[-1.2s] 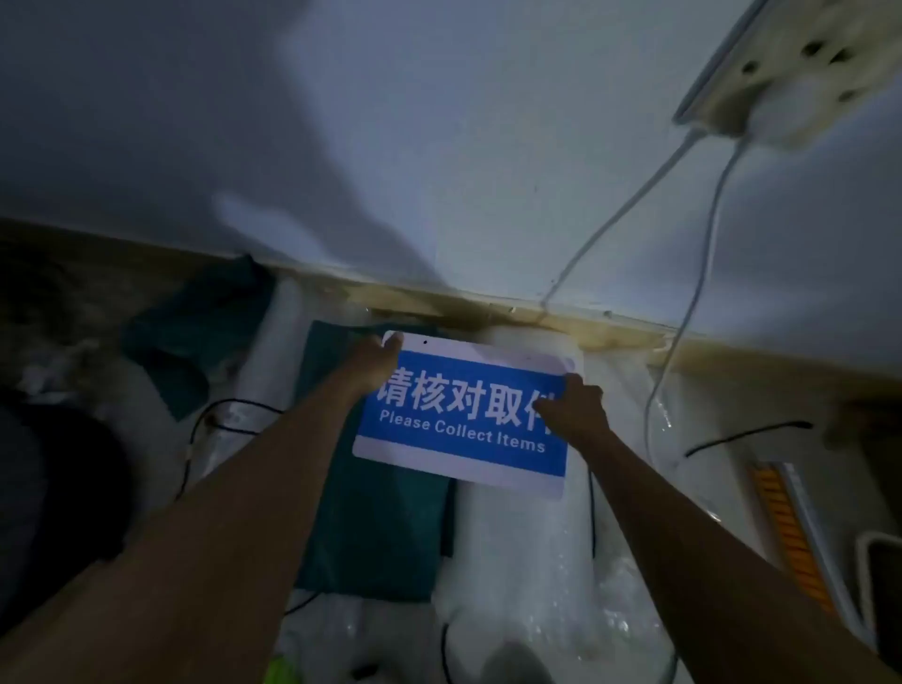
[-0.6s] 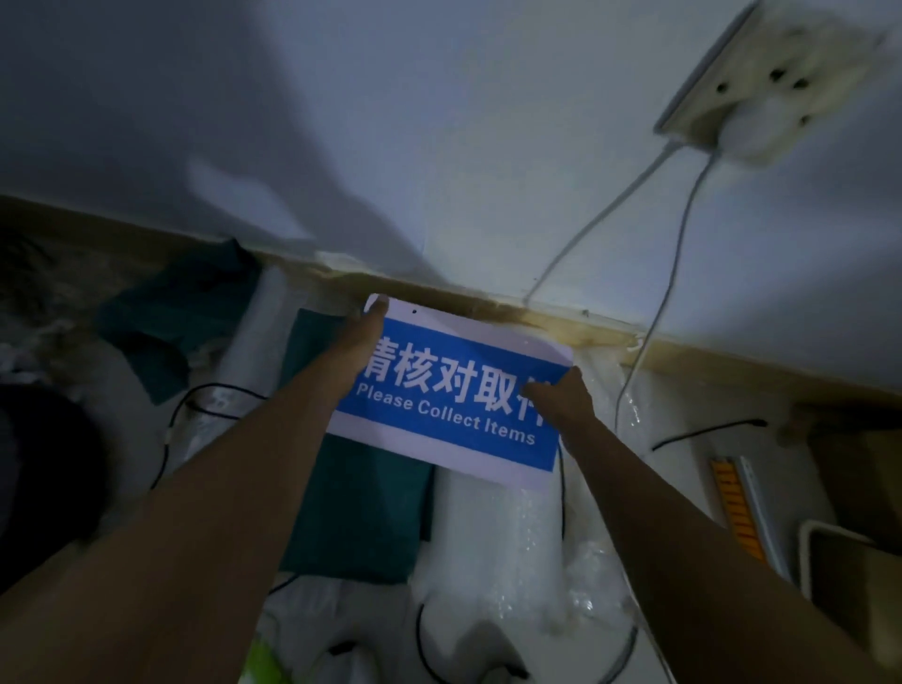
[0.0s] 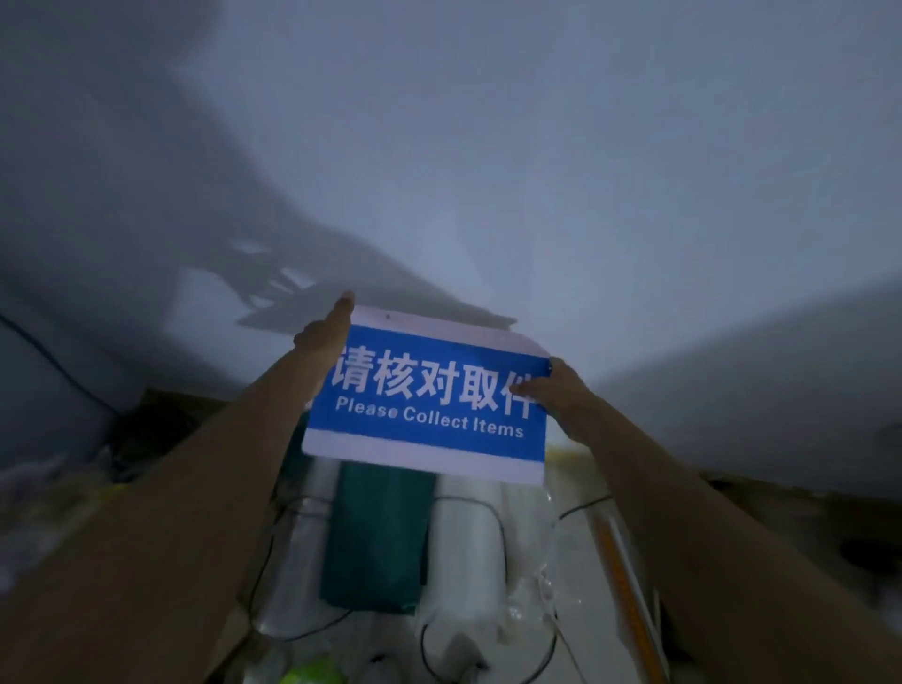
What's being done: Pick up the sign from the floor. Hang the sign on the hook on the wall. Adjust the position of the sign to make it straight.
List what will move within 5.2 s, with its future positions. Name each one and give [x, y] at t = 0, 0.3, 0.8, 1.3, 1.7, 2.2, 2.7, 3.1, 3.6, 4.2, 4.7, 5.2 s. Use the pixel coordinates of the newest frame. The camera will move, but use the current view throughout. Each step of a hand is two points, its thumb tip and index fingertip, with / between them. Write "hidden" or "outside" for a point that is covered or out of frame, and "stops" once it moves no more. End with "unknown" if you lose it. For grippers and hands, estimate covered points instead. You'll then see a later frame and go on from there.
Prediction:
blue and white sign: [431, 395] [497, 146] hidden hidden hidden hidden hidden hidden hidden hidden hidden hidden
left hand: [347, 284]/[350, 340] outside/[323, 9] unknown
right hand: [512, 397]/[514, 378] [686, 132]/[676, 114] unknown

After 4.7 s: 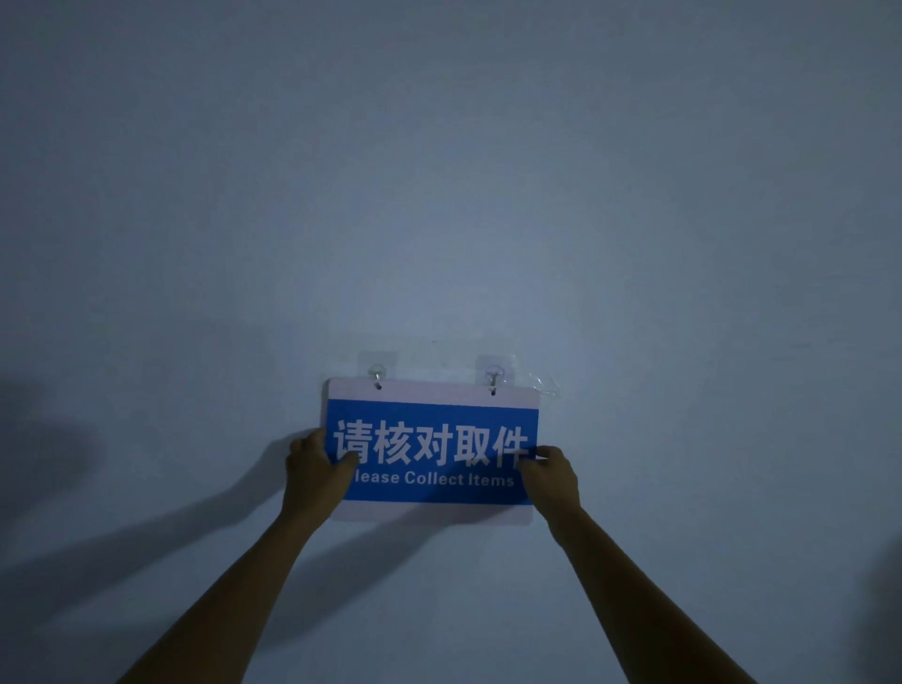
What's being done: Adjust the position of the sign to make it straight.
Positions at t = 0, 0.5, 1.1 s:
left hand: [359, 458]/[343, 443] [360, 476]/[347, 459] [371, 472]/[355, 460]
right hand: [523, 460]/[532, 454] [523, 469]/[535, 459] [501, 467]/[508, 463]

